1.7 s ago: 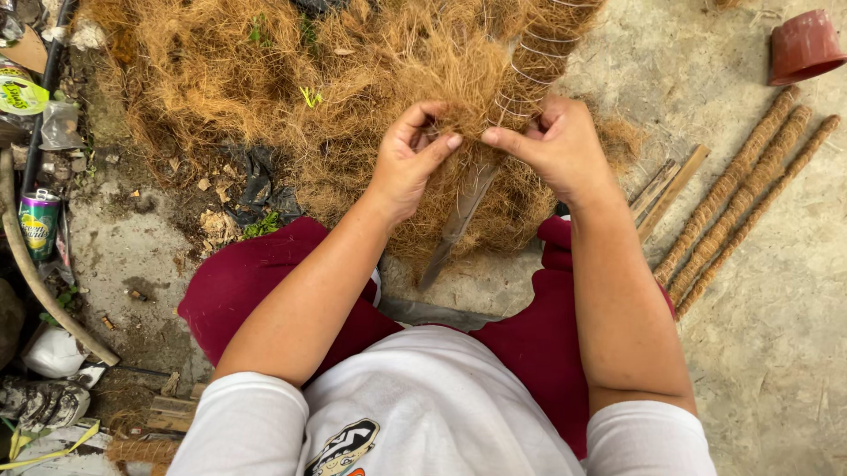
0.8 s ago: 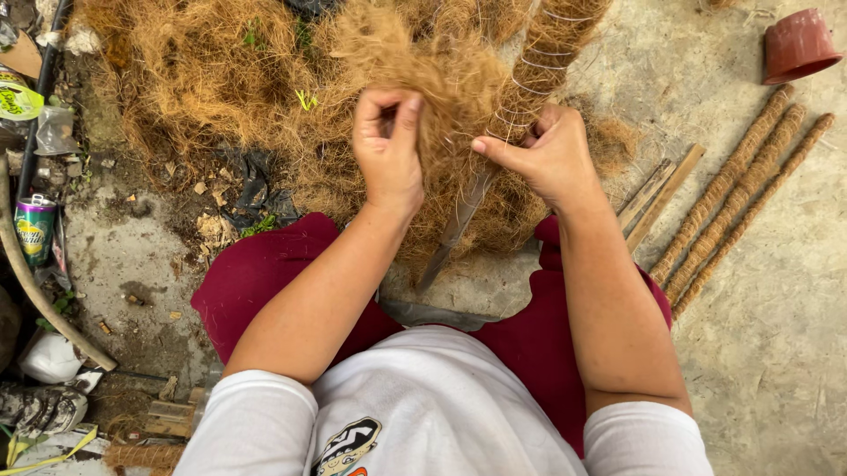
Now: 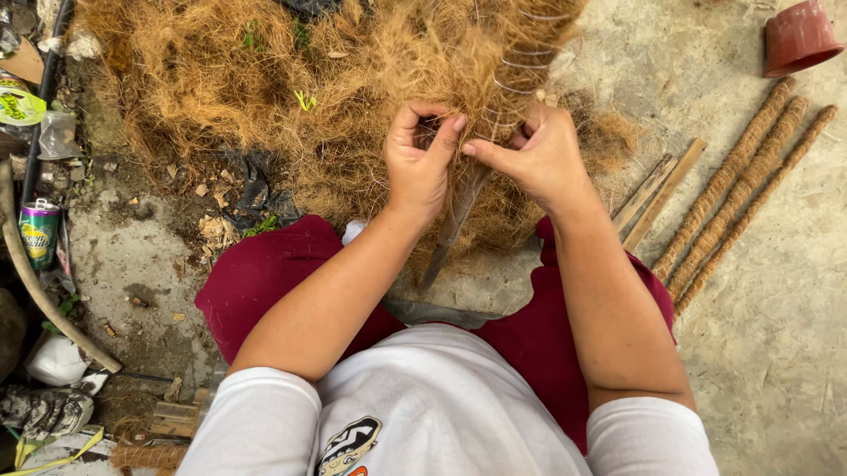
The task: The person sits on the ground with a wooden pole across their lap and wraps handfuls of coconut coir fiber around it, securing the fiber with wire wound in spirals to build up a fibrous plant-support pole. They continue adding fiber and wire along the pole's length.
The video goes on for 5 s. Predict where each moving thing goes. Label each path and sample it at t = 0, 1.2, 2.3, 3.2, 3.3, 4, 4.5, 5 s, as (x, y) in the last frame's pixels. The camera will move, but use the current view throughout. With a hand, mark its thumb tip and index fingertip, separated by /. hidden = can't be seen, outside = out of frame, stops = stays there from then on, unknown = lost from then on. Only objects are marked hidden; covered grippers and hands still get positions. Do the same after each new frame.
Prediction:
coir-wrapped wooden pole: (494, 126) (521, 130) (505, 121) (494, 121) (493, 121) (488, 117) (489, 117) (480, 119)
handful of coir fiber: (437, 82) (443, 97) (432, 115) (423, 120) (422, 118) (431, 120) (421, 115) (440, 137)
thin white binding wire: (500, 116) (530, 116) (506, 113) (499, 110) (499, 111) (493, 108) (494, 110) (485, 109)
left hand: (455, 118)/(443, 113) (452, 113)/(443, 102) (421, 127)/(438, 104) (441, 132)/(441, 119) (437, 128)/(446, 123) (417, 106)/(460, 118) (449, 133)/(452, 120) (492, 160)/(457, 113)
right hand: (469, 150)/(491, 127) (488, 157)/(540, 114) (501, 141)/(536, 140) (492, 139)/(504, 133) (489, 138)/(504, 134) (485, 138)/(522, 141) (483, 138)/(499, 136) (476, 137)/(484, 138)

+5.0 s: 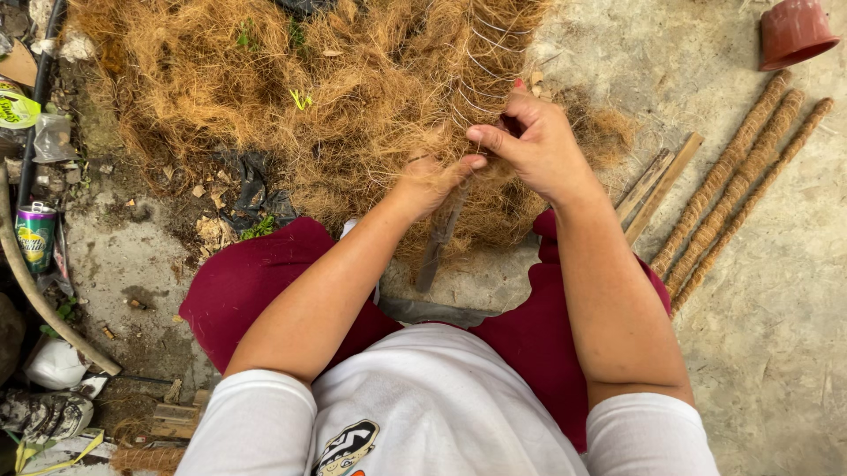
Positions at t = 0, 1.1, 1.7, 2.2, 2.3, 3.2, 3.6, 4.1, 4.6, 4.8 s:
coir-wrapped wooden pole: (476, 116) (467, 125) (468, 125) (450, 119) (451, 120) (463, 130) (486, 142) (482, 135) (467, 131) (455, 129)
handful of coir fiber: (437, 135) (460, 151) (478, 185) (472, 176) (472, 177) (478, 191) (464, 230) (493, 206) (476, 206) (454, 203)
thin white binding wire: (480, 106) (477, 103) (475, 108) (467, 120) (466, 115) (472, 110) (491, 122) (487, 122) (477, 112) (460, 122)
left hand: (489, 157)/(453, 110) (481, 164)/(451, 100) (488, 146)/(486, 124) (472, 138)/(465, 116) (475, 139)/(468, 114) (481, 155)/(475, 129) (484, 200)/(495, 150) (449, 137)/(484, 128) (482, 158)/(486, 125) (469, 152)/(475, 126)
right hand: (472, 134)/(480, 135) (471, 153)/(501, 129) (487, 156)/(509, 141) (516, 134)/(511, 133) (499, 136)/(498, 129) (491, 146)/(499, 128) (489, 185)/(488, 157) (475, 158)/(497, 142) (472, 141)/(498, 133) (477, 144)/(479, 126)

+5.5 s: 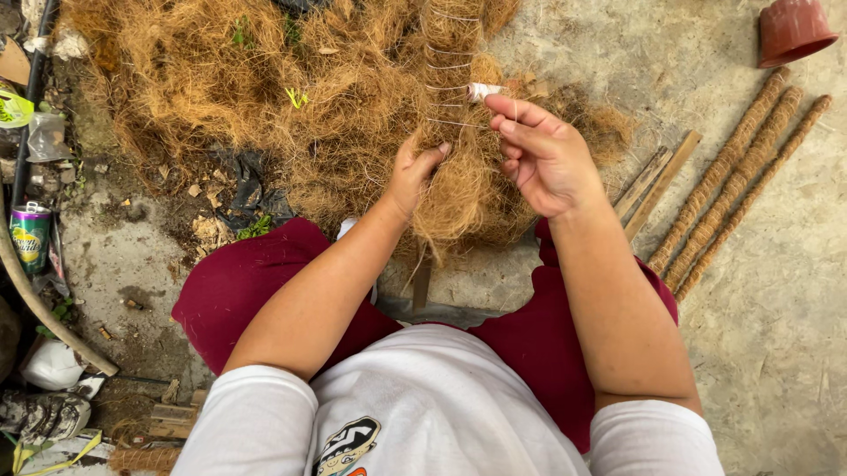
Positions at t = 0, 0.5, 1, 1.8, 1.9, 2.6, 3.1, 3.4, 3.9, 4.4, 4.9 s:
coir-wrapped wooden pole: (445, 126) (483, 135) (503, 133) (498, 129) (499, 128) (500, 124) (508, 122) (506, 123) (510, 125) (508, 126) (491, 127)
handful of coir fiber: (450, 196) (427, 205) (439, 177) (450, 172) (451, 174) (465, 177) (467, 172) (475, 155) (483, 174) (478, 164) (477, 166)
thin white binding wire: (458, 123) (488, 122) (506, 120) (502, 121) (503, 120) (508, 107) (511, 109) (516, 103) (520, 102) (520, 98) (503, 112)
left hand: (455, 136)/(447, 109) (475, 157)/(497, 148) (412, 100)/(481, 124) (435, 134)/(433, 113) (443, 145)/(447, 122) (451, 150)/(467, 127) (445, 124)/(451, 121) (484, 180)/(470, 135) (474, 220)/(467, 210) (427, 128)/(431, 86) (503, 174)/(491, 125)
right hand: (503, 126)/(495, 107) (494, 163)/(461, 118) (500, 147)/(494, 108) (495, 138)/(497, 103) (495, 138)/(498, 103) (494, 132)/(498, 99) (500, 122)/(510, 84) (509, 113)/(523, 78) (506, 114)/(523, 90) (500, 112)/(516, 86) (489, 125)/(505, 92)

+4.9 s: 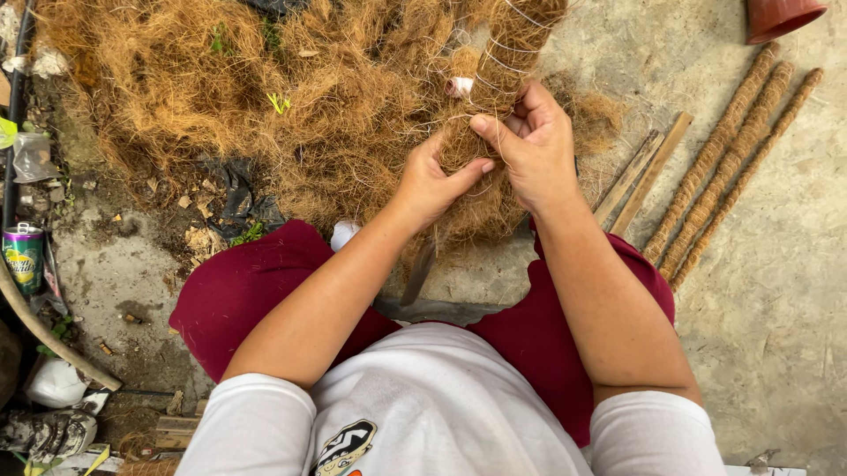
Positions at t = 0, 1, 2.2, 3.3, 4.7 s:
coir-wrapped wooden pole: (476, 122) (463, 130) (454, 132) stops
handful of coir fiber: (466, 161) (460, 163) (460, 187) (452, 196) (467, 200)
thin white binding wire: (487, 106) (474, 115) (459, 125) (463, 120) (454, 123)
left hand: (492, 168)/(478, 119) (480, 175)/(468, 135) (474, 165)/(471, 141) (468, 167)/(467, 133) (451, 153)/(468, 135)
right hand: (473, 120)/(487, 86) (493, 148)/(501, 139) (481, 140)/(492, 135) (484, 142)/(480, 120) (471, 122)/(482, 124)

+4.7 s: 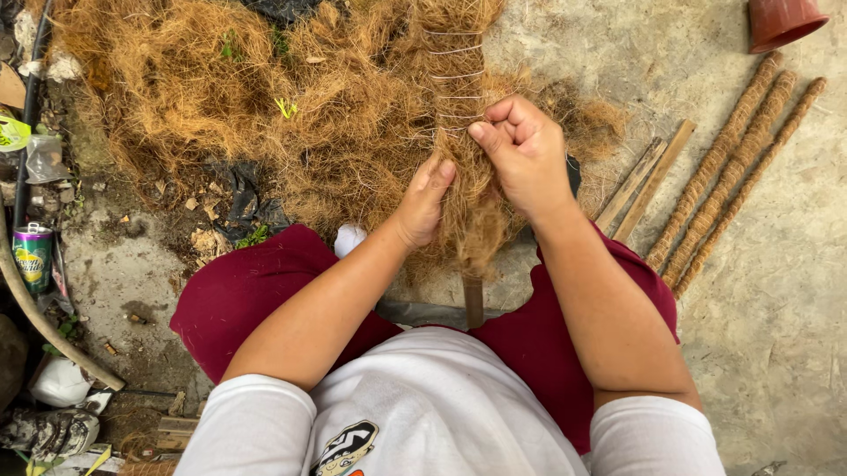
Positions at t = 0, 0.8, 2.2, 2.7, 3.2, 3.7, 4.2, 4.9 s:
coir-wrapped wooden pole: (459, 135) (443, 132) (479, 125) (468, 129) (468, 130) (437, 123) (472, 139) (472, 131)
handful of coir fiber: (470, 205) (454, 204) (471, 194) (459, 190) (461, 195) (449, 189) (431, 212) (459, 202)
thin white binding wire: (458, 128) (452, 128) (484, 112) (473, 115) (475, 117) (454, 133) (475, 139) (476, 123)
left hand: (454, 158)/(471, 141) (463, 156)/(461, 138) (460, 166)/(442, 114) (481, 172)/(464, 114) (466, 162)/(458, 123) (438, 144)/(437, 117) (443, 154)/(481, 201) (472, 167)/(474, 139)
right hand: (475, 127)/(486, 129) (477, 146)/(483, 150) (464, 135)/(499, 119) (458, 137)/(476, 124) (460, 145)/(498, 137) (479, 150)/(489, 144) (479, 174)/(470, 145) (461, 142)/(479, 114)

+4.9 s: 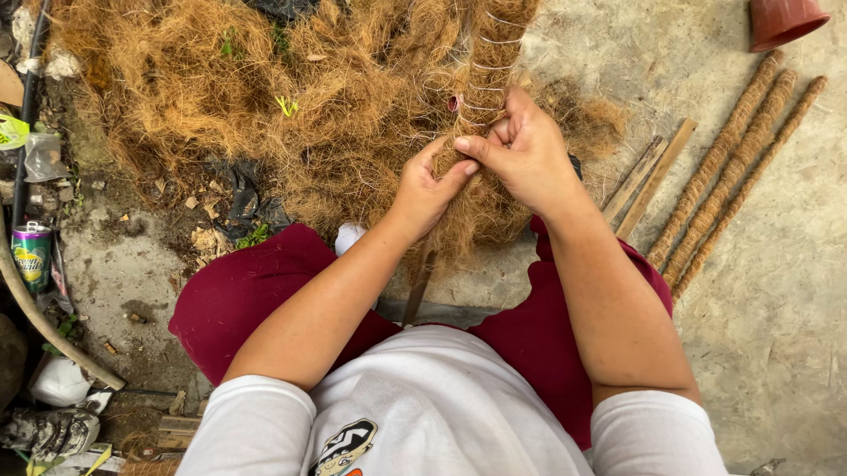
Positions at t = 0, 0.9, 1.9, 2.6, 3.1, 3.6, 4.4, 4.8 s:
coir-wrapped wooden pole: (474, 130) (453, 127) (484, 121) (477, 127) (492, 125) (511, 125) (503, 132) (502, 127)
handful of coir fiber: (461, 201) (449, 207) (457, 195) (466, 197) (486, 190) (495, 175) (482, 181) (479, 180)
thin white binding wire: (478, 122) (457, 134) (491, 107) (482, 116) (492, 119) (459, 162) (482, 138) (486, 127)
left hand: (474, 166)/(476, 137) (447, 166)/(461, 128) (463, 161)/(460, 110) (459, 155)/(474, 131) (485, 175)/(478, 163) (430, 146)/(436, 150) (459, 148)/(460, 140) (438, 136)/(438, 108)
right hand: (463, 140)/(481, 113) (475, 148)/(494, 146) (465, 141)/(522, 87) (479, 139)/(516, 146) (486, 133)/(529, 146) (515, 116)/(552, 131) (502, 152)/(509, 148) (499, 136)/(516, 142)

